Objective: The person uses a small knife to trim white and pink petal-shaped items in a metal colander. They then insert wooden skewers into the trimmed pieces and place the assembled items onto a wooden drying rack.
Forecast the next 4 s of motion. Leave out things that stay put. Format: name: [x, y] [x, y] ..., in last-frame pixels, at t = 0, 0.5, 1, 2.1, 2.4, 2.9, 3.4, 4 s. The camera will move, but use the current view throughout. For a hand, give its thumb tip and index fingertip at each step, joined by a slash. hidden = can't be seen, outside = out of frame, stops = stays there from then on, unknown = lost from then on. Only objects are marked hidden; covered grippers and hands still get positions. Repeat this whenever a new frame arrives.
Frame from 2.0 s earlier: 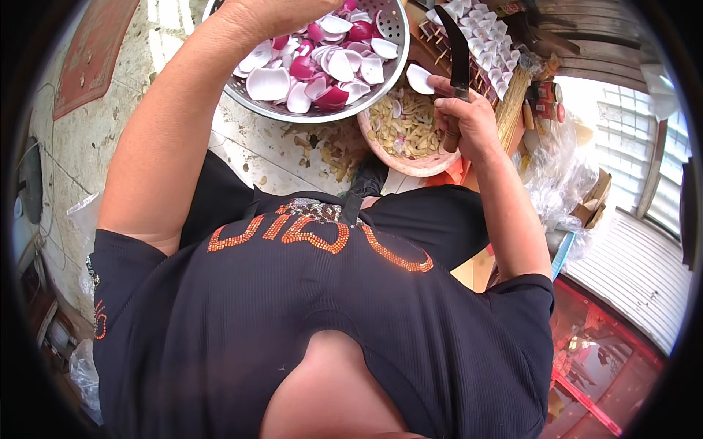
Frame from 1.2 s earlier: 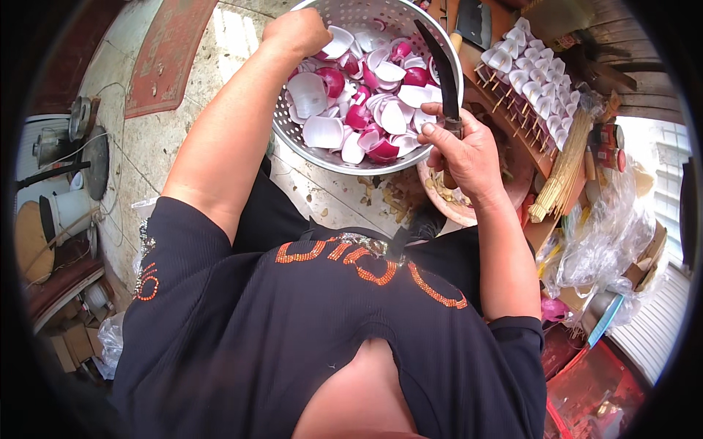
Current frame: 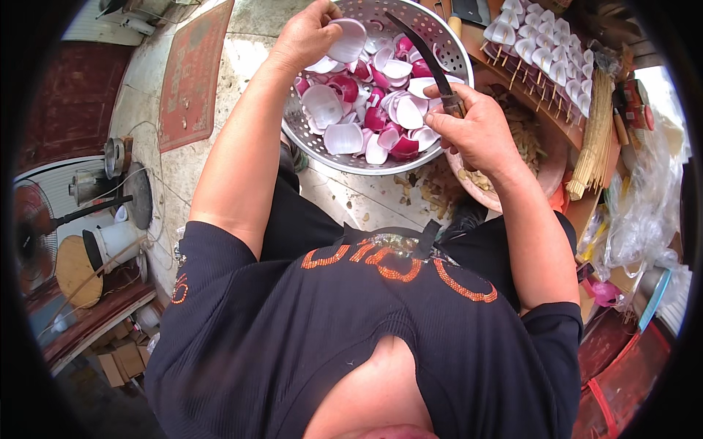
small curved knife with wooden handle: [435, 72] [429, 85] [429, 85] [467, 76] [457, 76] [428, 83] stops
cupped pale pink onion petal: [346, 40] [400, 42] [410, 47] hidden hidden hidden hidden hidden
long white onion petal: hidden hidden hidden [330, 61] [334, 58] [364, 38] [396, 42] [407, 47]
left hand: [337, 29]/[337, 18] [388, 43]/[380, 28] [392, 45]/[388, 36] [413, 89]/[416, 73] [318, 44]/[308, 28] [345, 40]/[343, 33] [374, 46]/[376, 35] [387, 50]/[387, 37]
right hand: [429, 117]/[426, 99] [431, 128]/[425, 109] [429, 128]/[426, 108] [453, 115]/[451, 102] [447, 122]/[445, 107] [431, 132]/[429, 114] [433, 129]/[433, 110] [435, 128]/[434, 108]

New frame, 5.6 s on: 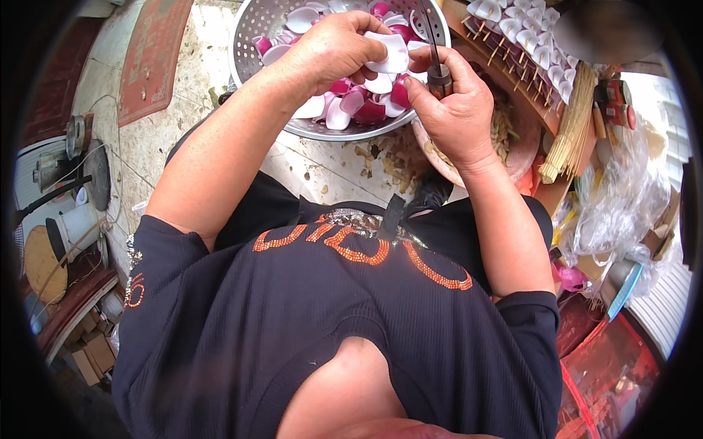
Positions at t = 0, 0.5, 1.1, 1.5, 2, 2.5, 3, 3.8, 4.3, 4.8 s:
small curved knife with wooden handle: [433, 48] [428, 51] [439, 50] [505, 43] [506, 53] [441, 64] [447, 60] [514, 60] [442, 70] [428, 58]
long white onion petal: [386, 53] [395, 65] [406, 76] [402, 85] [416, 64] [425, 74] [424, 85] [413, 60] [423, 38] [402, 30]
left hand: [383, 54]/[390, 42] [395, 64]/[405, 50] [403, 69]/[414, 61] [403, 97]/[412, 71] [402, 58]/[404, 49] [416, 71]/[421, 66] [420, 91]/[427, 72] [408, 58]/[401, 51] [408, 36]/[406, 26] [388, 30]/[389, 20]
right hand: [414, 78]/[418, 56] [405, 88]/[405, 67] [416, 73]/[421, 60] [455, 54]/[467, 44] [480, 79]/[483, 70] [428, 91]/[428, 78] [430, 91]/[434, 80] [501, 92]/[501, 82] [440, 110]/[442, 95] [423, 100]/[426, 88]

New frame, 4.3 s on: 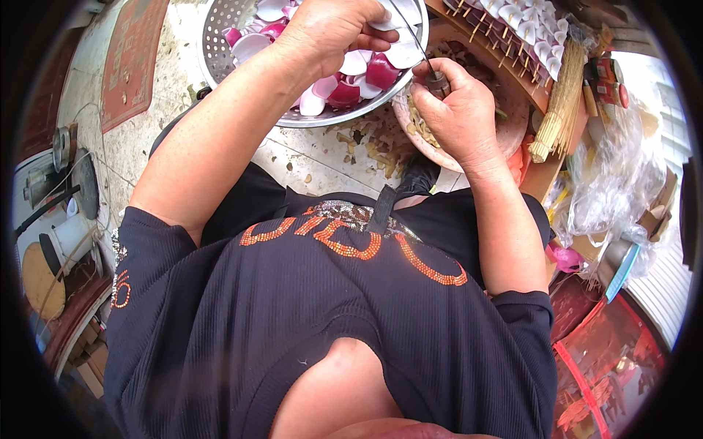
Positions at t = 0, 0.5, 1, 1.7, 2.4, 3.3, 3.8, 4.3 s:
small curved knife with wooden handle: [418, 46] [403, 34] [373, 9] outside [485, 46] [393, 35] [391, 35] [386, 37]
long white onion petal: [395, 13] [374, 6] [364, 16] [341, 14] hidden hidden hidden hidden
curved white and purple onion petal: hidden hidden hidden hidden hidden [374, 5] [373, 4] [382, 26]
left hand: [381, 13]/[379, 3] [359, 8]/outside [358, 18]/[358, 11] [336, 26]/[343, 6] [267, 3]/outside [359, 6]/outside [355, 4]/outside [373, 24]/[364, 20]
right hand: [418, 87]/[420, 72] [399, 78]/[403, 65] [371, 51]/[374, 34] [447, 25]/[447, 16] [491, 89]/[489, 66] [406, 88]/[408, 64] [398, 85]/[406, 64] [389, 87]/[395, 73]

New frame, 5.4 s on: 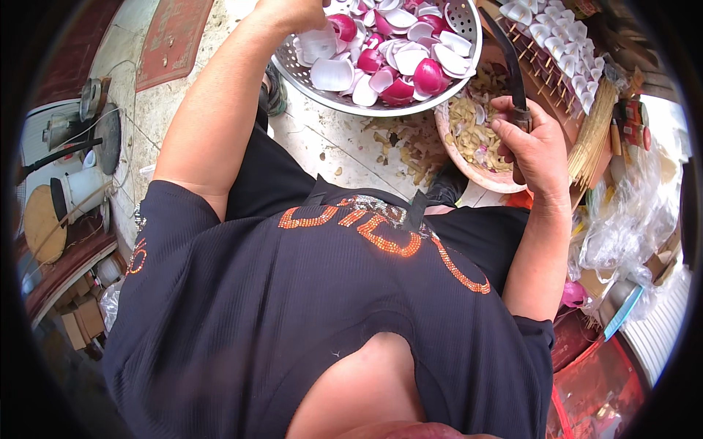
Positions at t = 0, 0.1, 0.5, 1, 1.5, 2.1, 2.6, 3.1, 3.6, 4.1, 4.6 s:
small curved knife with wooden handle: [514, 75] [499, 74] [462, 66] [456, 51] [439, 54] [494, 108] [517, 148] [552, 184] [544, 125] [489, 117] [432, 59]
large pale onion petal with pink back: [316, 42] [314, 45] [339, 11] [415, 18] [412, 40] [505, 104] [554, 253] [539, 294] [530, 193] [499, 158] [410, 112]
left hand: [315, 19]/[319, 3] [308, 27]/[314, 10] [323, 8]/outside [394, 16]/[398, 7] [402, 29]/[409, 19] [465, 57]/[467, 37] [517, 160]/[516, 128] [521, 218]/[520, 193] [474, 120]/[466, 98] [446, 103]/[443, 77] [391, 92]/[386, 64]
right hand: [496, 123]/[495, 107] [487, 126]/[485, 110] [461, 125]/[460, 109] [452, 97]/[458, 76] [447, 99]/[450, 78] [487, 153]/[492, 142] [509, 185]/[518, 176] [536, 183]/[549, 172] [519, 166]/[525, 143] [483, 158]/[492, 139] [434, 100]/[439, 80]

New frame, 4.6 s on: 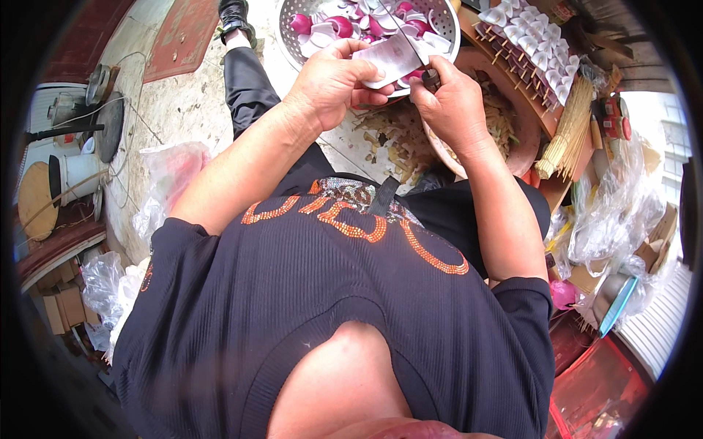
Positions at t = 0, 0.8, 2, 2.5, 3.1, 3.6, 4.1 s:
small curved knife with wooden handle: [414, 48] outside [371, 35] [446, 71] [550, 127] [543, 127] [546, 142]
large pale onion petal with pink back: [389, 60] [325, 22] [336, 32] [395, 40] [473, 84] [480, 118] [475, 100]
left hand: [379, 70]/[376, 52] [315, 26]/[313, 22] [325, 32]/[320, 24] [383, 36]/[380, 27] [460, 77]/[461, 63] [471, 112]/[477, 99] [466, 92]/[465, 77]
right hand: [416, 81]/[421, 66] [367, 10]/outside [403, 63]/[406, 50] [473, 110]/[480, 101] [523, 158]/[535, 144] [513, 154]/[516, 146] [524, 152]/[533, 143]

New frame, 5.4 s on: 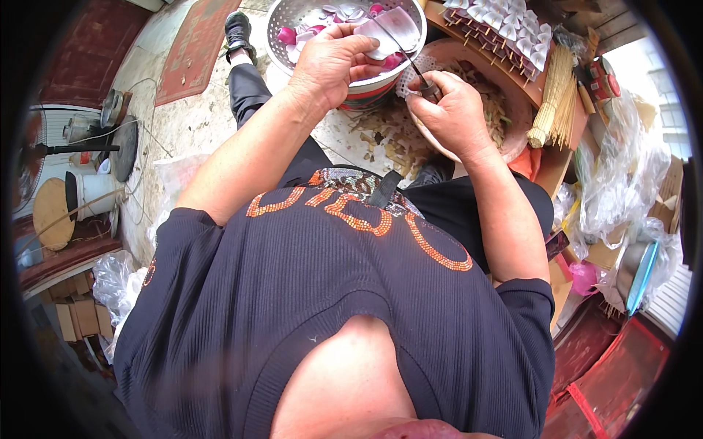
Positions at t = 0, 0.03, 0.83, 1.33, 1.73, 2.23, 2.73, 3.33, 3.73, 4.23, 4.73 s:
small curved knife with wooden handle: [409, 59] [408, 59] [387, 42] [362, 42] [393, 23] [363, 21] [376, 10] [405, 5] [401, 9] [381, 14] [384, 13]
large pale onion petal with pink back: [389, 33] [388, 33] [370, 21] [353, 42] [336, 27] [332, 12] [338, 25] hidden hidden hidden hidden
squarish white onion piece: hidden hidden hidden hidden hidden hidden hidden [374, 52] [361, 19] outside outside
left hand: [374, 40]/[371, 30] [372, 40]/[369, 30] [357, 29]/[350, 18] [349, 43]/[350, 38] [333, 22]/[335, 18] [330, 15]/[327, 13] [325, 18]/[332, 19] [370, 50]/[360, 44] [356, 14]/[353, 14] outside outside
right hand: [414, 99]/[417, 85] [413, 98]/[415, 84] [390, 81]/[393, 76] [358, 66]/[363, 64] [383, 51]/[386, 52] [363, 48]/[367, 41] [366, 36]/[369, 31] [388, 27]/[392, 26] [387, 35]/[391, 31] [379, 42]/[382, 34] [380, 39]/[383, 31]

